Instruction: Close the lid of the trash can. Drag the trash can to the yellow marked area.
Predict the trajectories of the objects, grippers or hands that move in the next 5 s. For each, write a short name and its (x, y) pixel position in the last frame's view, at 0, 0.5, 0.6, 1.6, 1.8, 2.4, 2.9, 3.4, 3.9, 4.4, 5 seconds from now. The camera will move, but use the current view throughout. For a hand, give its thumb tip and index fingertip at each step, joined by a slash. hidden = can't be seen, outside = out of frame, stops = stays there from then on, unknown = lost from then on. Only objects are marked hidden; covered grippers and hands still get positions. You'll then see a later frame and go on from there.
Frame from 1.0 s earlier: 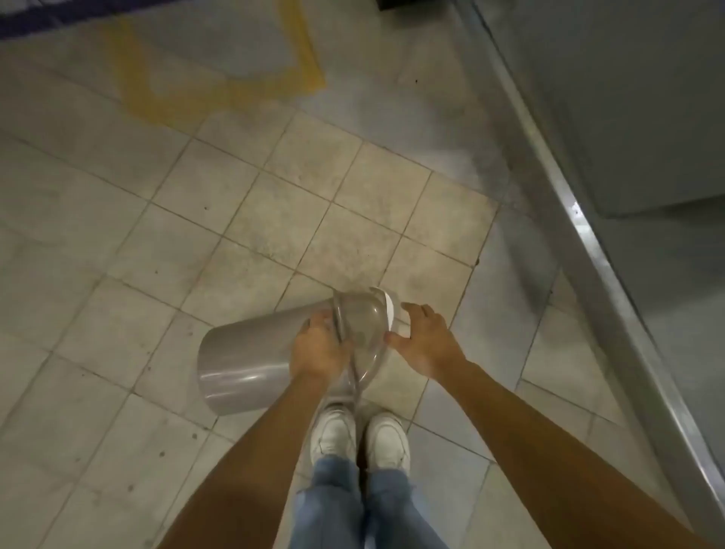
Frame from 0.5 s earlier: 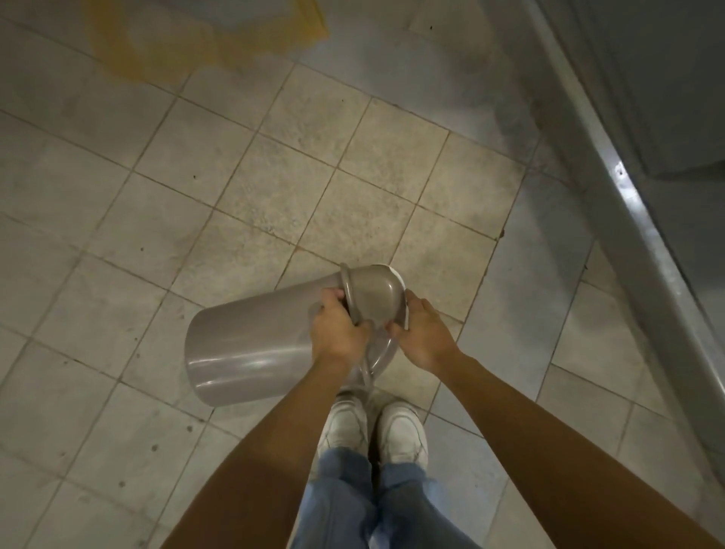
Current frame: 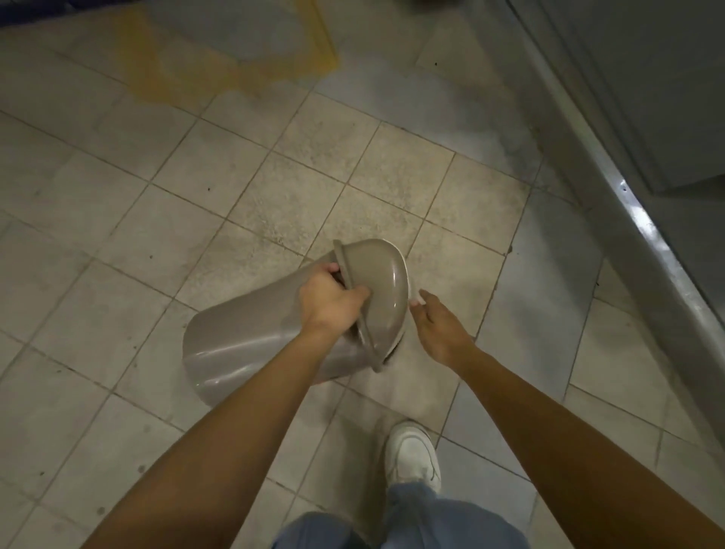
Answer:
beige trash can with white swing lid: (299, 323) (320, 272) (319, 267) (280, 257) (279, 260) (260, 268) (238, 246) (235, 198) (229, 145) (216, 116) (209, 79)
left hand: (368, 290)/(344, 269) (313, 219)/(309, 211) (304, 219)/(301, 211) (202, 243)/(209, 229) (197, 246)/(202, 227) (159, 263)/(144, 239) (245, 285)/(142, 217) (243, 233)/(143, 168) (232, 182)/(147, 134) (216, 159)/(133, 103) (204, 116)/(139, 82)
right hand: (411, 297)/(420, 289) (392, 276)/(402, 266) (393, 265)/(403, 257) (337, 263)/(362, 246) (330, 278)/(360, 217) (313, 304)/(341, 195) (292, 276)/(309, 170) (290, 225)/(302, 130) (283, 178)/(293, 92) (263, 147)/(282, 81) (254, 109)/(272, 48)

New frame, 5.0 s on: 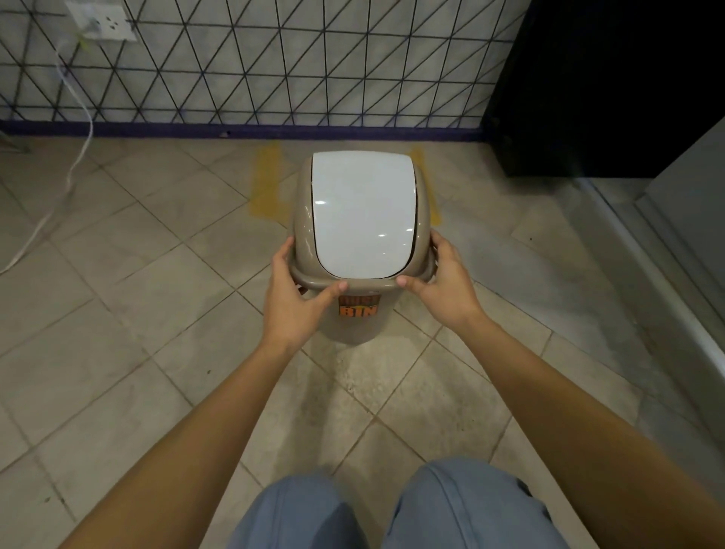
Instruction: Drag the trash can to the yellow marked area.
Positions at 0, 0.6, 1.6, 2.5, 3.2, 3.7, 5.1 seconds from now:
beige trash can with white swing lid: (361, 243) (357, 200) (348, 144) (349, 113) (345, 92) (347, 75) (347, 67)
left hand: (349, 280)/(295, 233) (343, 234)/(293, 199) (337, 171)/(290, 145) (339, 137)/(296, 114) (337, 112)/(298, 95) (339, 93)/(302, 77) (336, 83)/(303, 65)
right hand: (394, 278)/(425, 226) (386, 230)/(415, 186) (370, 170)/(396, 130) (370, 140)/(394, 105) (366, 118)/(387, 89) (366, 99)/(389, 74) (365, 87)/(387, 62)

